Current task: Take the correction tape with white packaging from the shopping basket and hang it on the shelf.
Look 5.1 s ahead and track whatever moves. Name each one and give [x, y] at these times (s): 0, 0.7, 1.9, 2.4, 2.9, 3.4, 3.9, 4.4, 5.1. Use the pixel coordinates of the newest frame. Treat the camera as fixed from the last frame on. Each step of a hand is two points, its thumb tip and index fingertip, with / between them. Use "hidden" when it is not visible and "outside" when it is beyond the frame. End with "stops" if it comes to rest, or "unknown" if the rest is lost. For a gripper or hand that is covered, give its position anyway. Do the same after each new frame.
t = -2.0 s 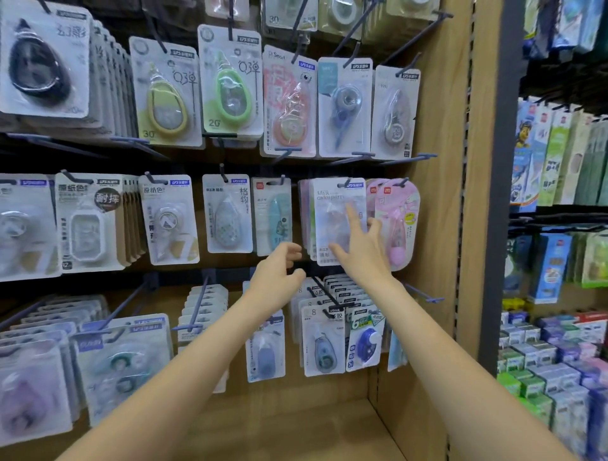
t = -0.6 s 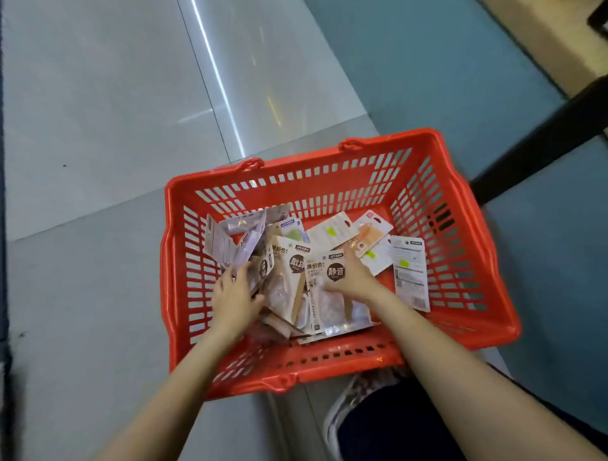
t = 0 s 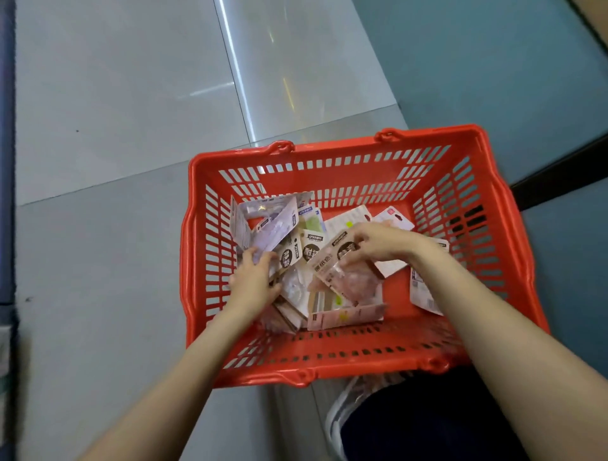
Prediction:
white and brown teardrop correction tape pack: [347, 269] [409, 233] hidden hidden hidden hidden hidden hidden hidden
white and brown teardrop correction tape pack: [296, 276] [349, 233] hidden hidden hidden hidden hidden hidden hidden
left hand: [279, 283]/[273, 254] [356, 248]/[322, 206] unknown
right hand: [335, 264]/[341, 263] [399, 208]/[394, 195] unknown

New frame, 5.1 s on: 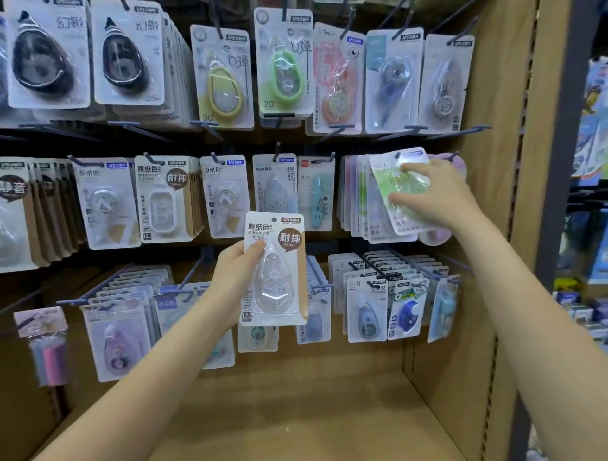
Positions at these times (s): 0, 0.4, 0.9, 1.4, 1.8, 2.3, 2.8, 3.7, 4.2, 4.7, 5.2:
green correction tape pack: [404, 190] [386, 192] [363, 199] hidden hidden hidden hidden hidden hidden hidden hidden
white and brown teardrop correction tape pack: [275, 269] [263, 268] [133, 264] outside outside outside outside stops
left hand: [262, 242]/[272, 240] [254, 240]/[262, 237] [156, 255]/[154, 232] outside outside outside outside outside outside outside outside
right hand: [388, 192]/[398, 160] [376, 206]/[388, 177] [192, 242]/[186, 212] [20, 221]/outside [7, 209]/outside outside/[5, 159] outside outside outside outside outside

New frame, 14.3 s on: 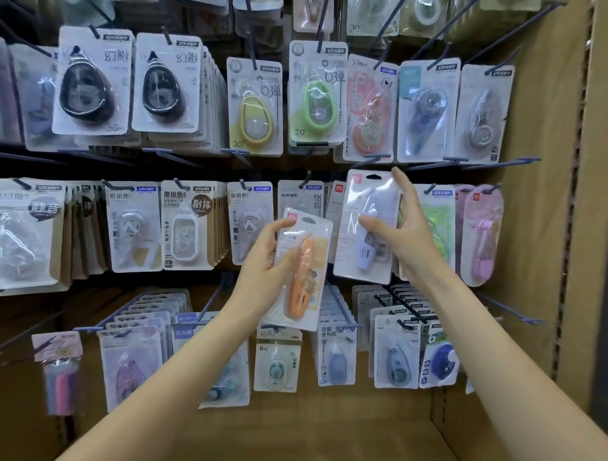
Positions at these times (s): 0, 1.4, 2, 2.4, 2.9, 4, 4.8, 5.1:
purple correction tape pack: [368, 226] [338, 206] hidden hidden hidden hidden hidden hidden
orange correction tape pack: [299, 269] [368, 225] [351, 229] stops
left hand: [299, 245]/[299, 218] [344, 253]/[337, 213] [326, 273]/[331, 242] [149, 355]/[166, 329] unknown
right hand: [356, 216]/[389, 166] [368, 208]/[379, 177] [354, 210]/[349, 194] [253, 269]/[245, 255] outside outside outside outside

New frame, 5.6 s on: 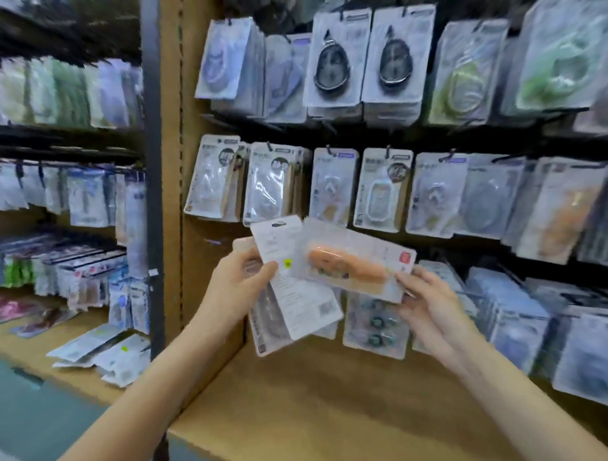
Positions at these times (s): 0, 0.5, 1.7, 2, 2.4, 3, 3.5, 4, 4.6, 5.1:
orange correction tape pack: [351, 260] outside outside outside outside hidden hidden hidden hidden hidden
orange correction tape pack: [296, 278] [446, 255] [500, 229] [514, 212] [543, 228] [583, 216] [577, 220] stops
white and brown teardrop correction tape pack: [265, 309] [413, 273] [455, 232] [430, 222] [500, 236] [506, 233] [457, 246] [336, 185] [332, 187] [338, 183]
left hand: [278, 261]/[281, 252] [441, 231]/[442, 217] [469, 204]/[471, 166] [441, 189]/[442, 174] [522, 201]/[523, 162] [517, 201]/[506, 161] [456, 206]/[438, 179] [320, 229]/[317, 193] [294, 235]/[300, 211] [253, 244]/[267, 224]
right hand: [395, 273]/[391, 267] [605, 179]/outside [534, 235]/[529, 215] [568, 215]/[570, 198] [540, 254]/[585, 188] [578, 226]/outside [462, 259]/[470, 205] [335, 197]/[349, 155] [327, 195]/[344, 158] [349, 191]/[355, 171]

